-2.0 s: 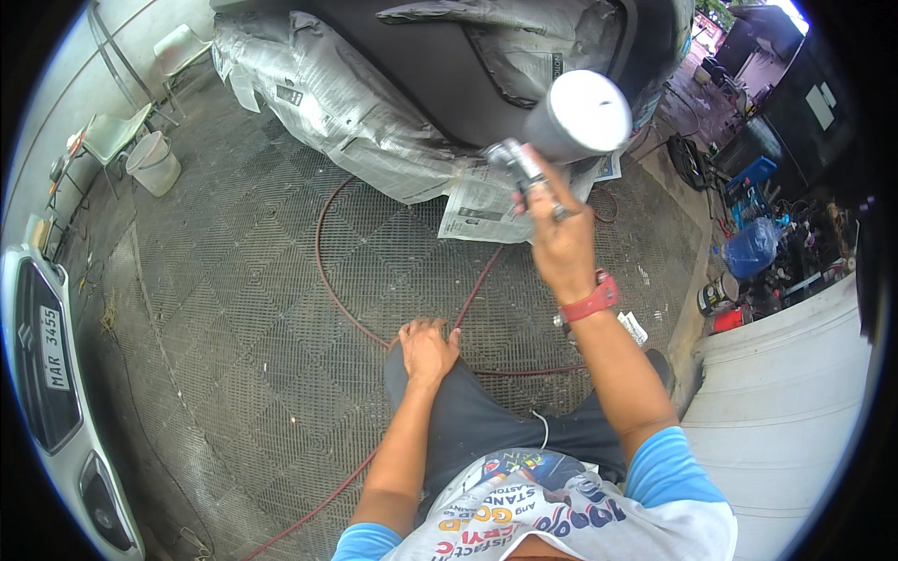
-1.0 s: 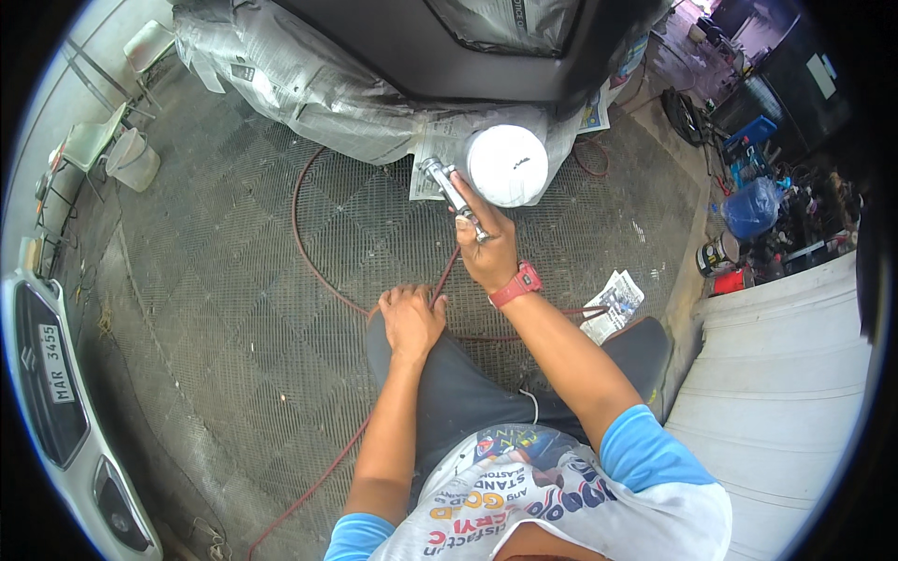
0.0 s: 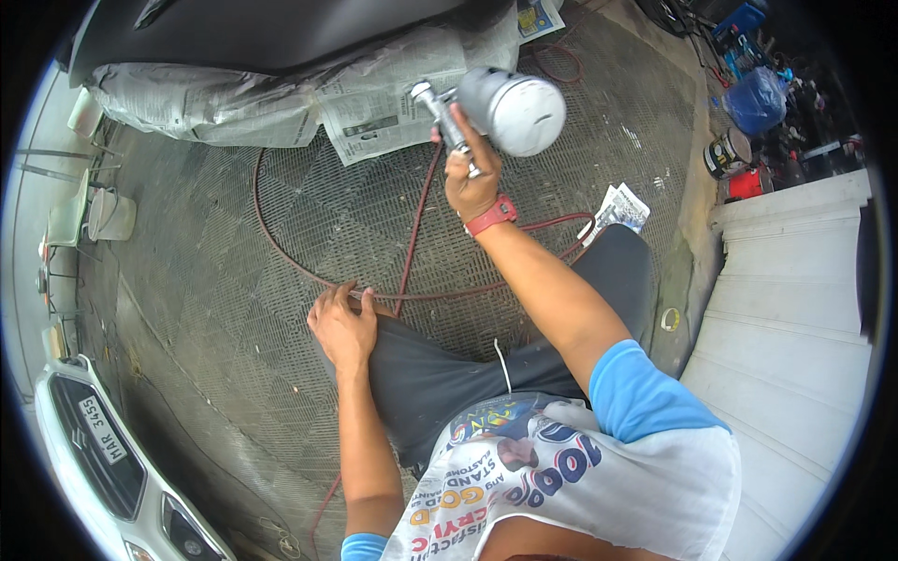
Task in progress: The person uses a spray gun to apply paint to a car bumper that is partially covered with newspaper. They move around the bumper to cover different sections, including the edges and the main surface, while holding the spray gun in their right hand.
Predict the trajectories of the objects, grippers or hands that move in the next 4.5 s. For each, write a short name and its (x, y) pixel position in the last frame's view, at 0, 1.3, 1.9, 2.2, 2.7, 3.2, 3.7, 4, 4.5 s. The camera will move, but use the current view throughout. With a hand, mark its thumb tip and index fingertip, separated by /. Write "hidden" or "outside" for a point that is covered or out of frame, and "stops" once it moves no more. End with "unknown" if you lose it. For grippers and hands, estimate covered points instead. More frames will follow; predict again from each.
metal spray gun with paint cup: (470, 115) (587, 44) (631, 6) (607, 18) outside outside outside outside hidden
left hand: (368, 292)/(350, 283) (372, 298)/(354, 287) (356, 303)/(339, 295) (357, 303)/(338, 293) (356, 307)/(337, 298) (355, 309)/(336, 299) (355, 314)/(334, 305) (356, 311)/(336, 303) (356, 324)/(335, 318)
right hand: (454, 147)/(454, 105) (600, 51)/(575, 40) (645, 7)/outside (638, 15)/(589, 9) outside outside outside outside unknown

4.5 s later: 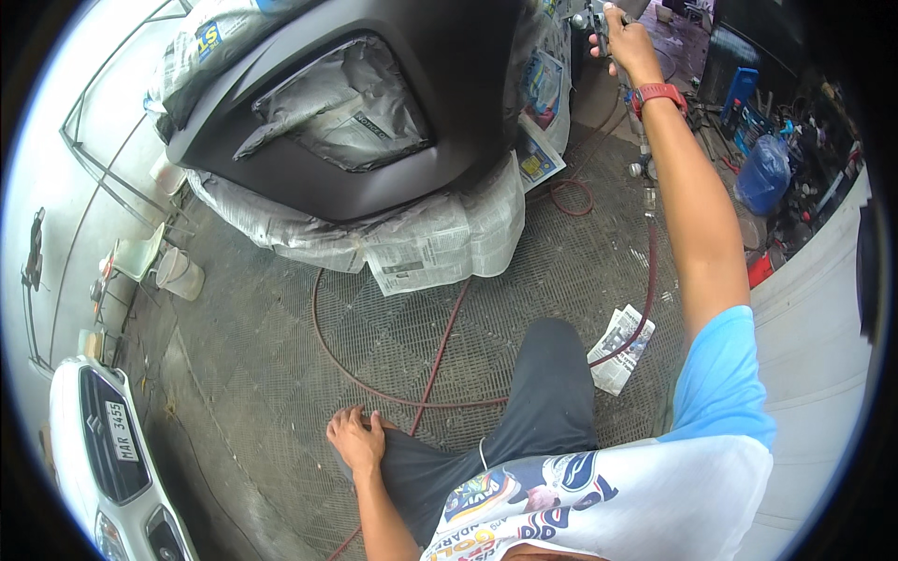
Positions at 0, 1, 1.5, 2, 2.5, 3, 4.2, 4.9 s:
metal spray gun with paint cup: (598, 20) outside outside outside (603, 13) (519, 114) (431, 217) (436, 259)
left hand: (374, 416)/(358, 408) (373, 419)/(357, 412) (374, 415)/(359, 407) (374, 417)/(359, 411) (370, 420)/(355, 412) (380, 405)/(364, 398) (393, 392)/(379, 383) (405, 412)/(392, 406)
right hand: (600, 7)/(591, 17) outside outside outside outside/(588, 17) (529, 119)/(509, 111) (431, 249)/(425, 219) (429, 288)/(429, 255)

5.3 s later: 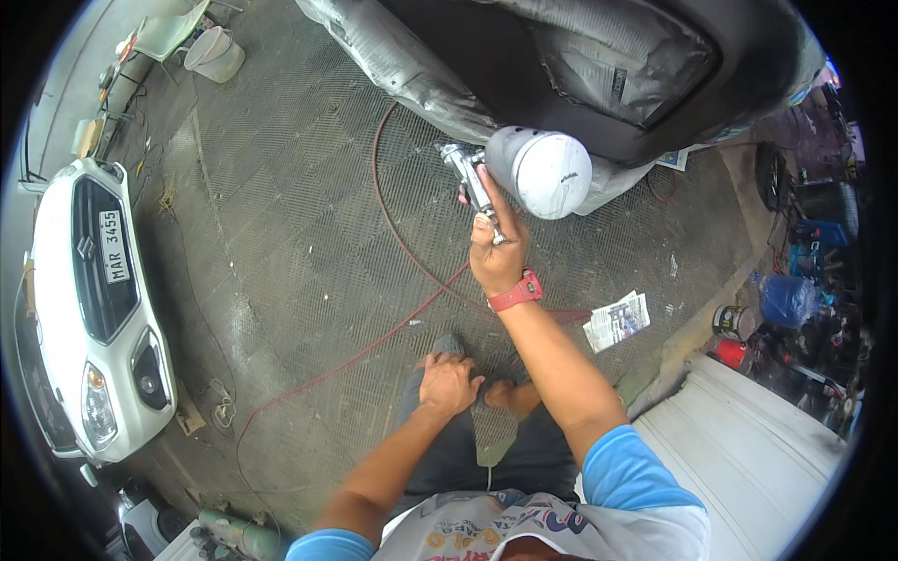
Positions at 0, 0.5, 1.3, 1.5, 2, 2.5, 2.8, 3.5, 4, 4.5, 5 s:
metal spray gun with paint cup: (494, 173) (446, 140) (402, 136) (323, 70) (302, 81) (452, 168) (451, 158) (269, 36) (378, 54) (505, 20) (331, 37)
left hand: (477, 379)/(466, 367) (351, 435)/(332, 407) (269, 391)/(262, 357) (262, 380)/(257, 347) (230, 345)/(233, 324) (220, 332)/(226, 309) (219, 330)/(226, 309) (226, 331)/(232, 310) (230, 315)/(233, 298) (200, 324)/(203, 322) (209, 324)/(214, 320)
right hand: (478, 213)/(482, 173) (426, 157)/(452, 130) (371, 140)/(417, 126) (287, 87)/(344, 64) (268, 94)/(333, 74) (439, 155)/(471, 165) (439, 145)/(473, 155) (239, 49)/(299, 27) (332, 67)/(403, 57) (472, 15)/(507, 23) (289, 45)/(360, 29)

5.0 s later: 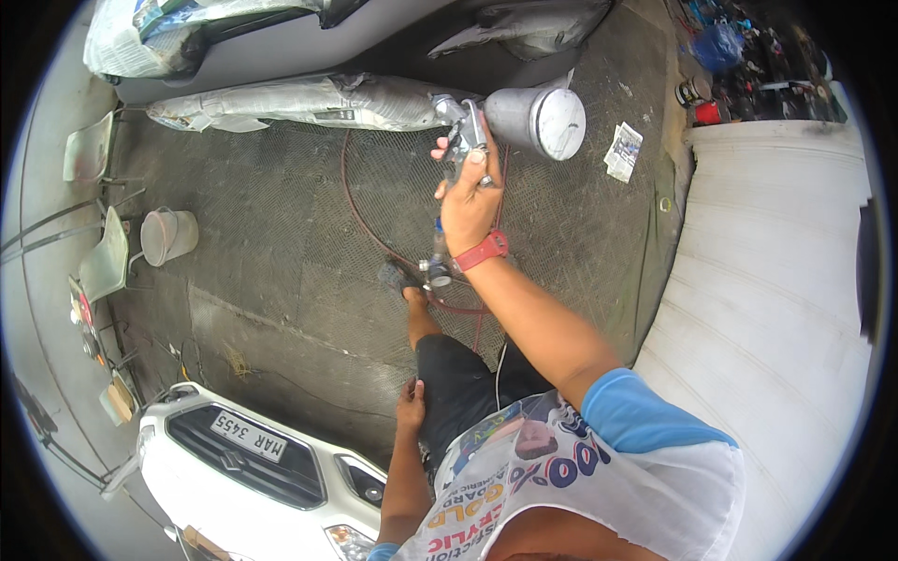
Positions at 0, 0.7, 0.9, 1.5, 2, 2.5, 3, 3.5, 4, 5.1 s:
metal spray gun with paint cup: (485, 128) (432, 116) (445, 105) (478, 67) (431, 118) (445, 135) (431, 132) (467, 128) (522, 109) (600, 99)
left hand: (420, 381)/(411, 380) (344, 370)/(348, 372) (342, 358)/(345, 361) (335, 354)/(337, 356) (396, 372)/(379, 354) (411, 363)/(390, 344) (418, 363)/(396, 349) (422, 366)/(400, 352) (428, 368)/(405, 353) (433, 366)/(411, 349)
right hand: (476, 145)/(481, 113) (421, 127)/(441, 108) (429, 112)/(450, 94) (473, 69)/(466, 69) (419, 127)/(437, 110) (433, 148)/(459, 122) (418, 150)/(447, 116) (468, 142)/(466, 117) (532, 121)/(513, 98) (606, 99)/(590, 104)

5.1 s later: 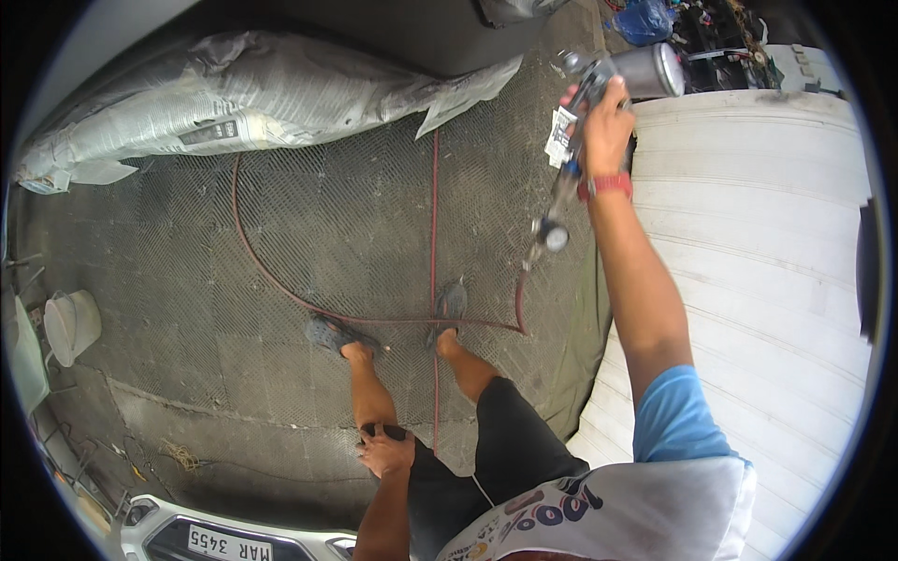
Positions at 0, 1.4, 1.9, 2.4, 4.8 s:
metal spray gun with paint cup: (606, 76) (704, 60) (610, 54) (695, 40) hidden
left hand: (408, 438)/(375, 423) (408, 433)/(374, 421) (414, 430)/(378, 421) (431, 425)/(389, 420) unknown
right hand: (619, 76)/(586, 82) (724, 66)/(683, 37) (626, 54)/(588, 49) (706, 50)/(665, 32) unknown

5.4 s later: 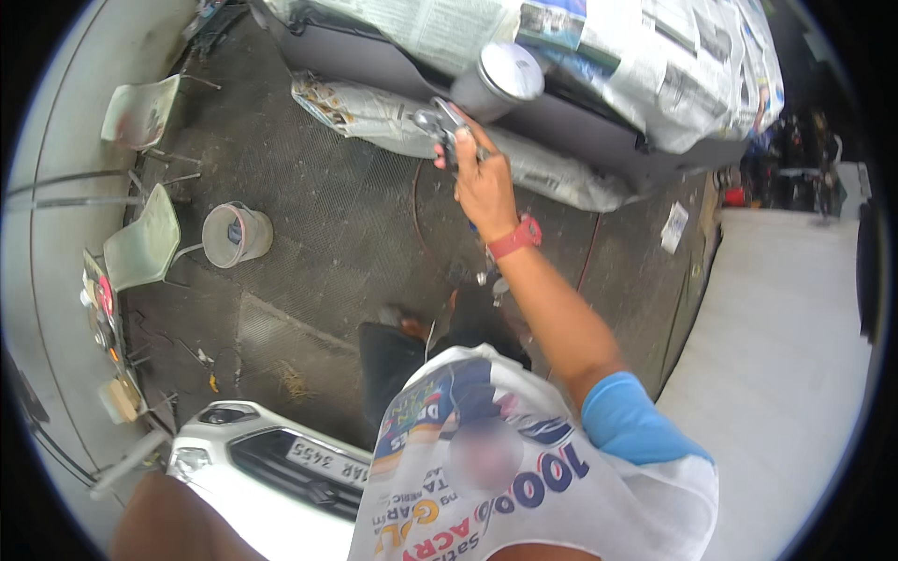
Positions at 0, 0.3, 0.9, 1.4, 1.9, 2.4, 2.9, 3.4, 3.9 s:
metal spray gun with paint cup: (457, 115) (576, 188) (566, 262) (608, 243) (616, 243) (505, 202) (473, 188) (388, 147) (373, 140)
right hand: (458, 132)/(448, 115) (563, 204)/(568, 183) (544, 254)/(571, 251) (601, 249)/(606, 234) (611, 238)/(617, 232) (485, 202)/(506, 189) (460, 192)/(481, 179) (380, 156)/(390, 136) (364, 145)/(374, 126)

